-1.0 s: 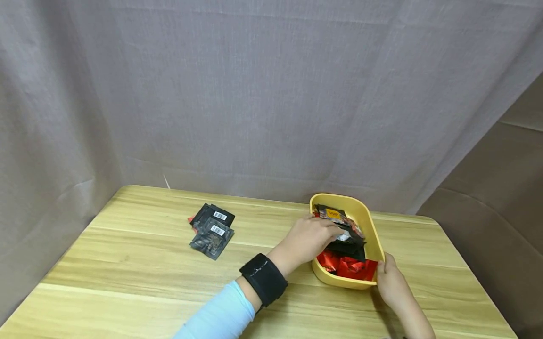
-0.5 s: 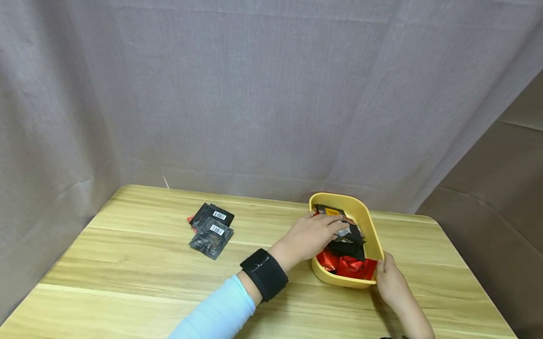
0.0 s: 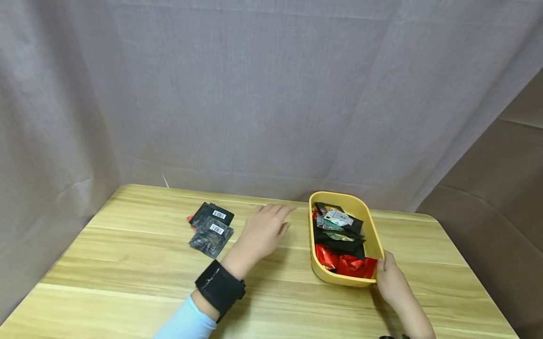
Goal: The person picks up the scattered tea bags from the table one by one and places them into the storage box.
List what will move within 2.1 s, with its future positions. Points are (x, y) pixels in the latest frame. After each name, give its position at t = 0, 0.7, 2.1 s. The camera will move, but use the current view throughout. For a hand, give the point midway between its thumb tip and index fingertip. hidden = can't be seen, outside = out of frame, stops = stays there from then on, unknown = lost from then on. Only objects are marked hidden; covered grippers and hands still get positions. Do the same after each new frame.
glossy black tea bag with red label and barcode: (211, 238) (217, 236) (264, 210)

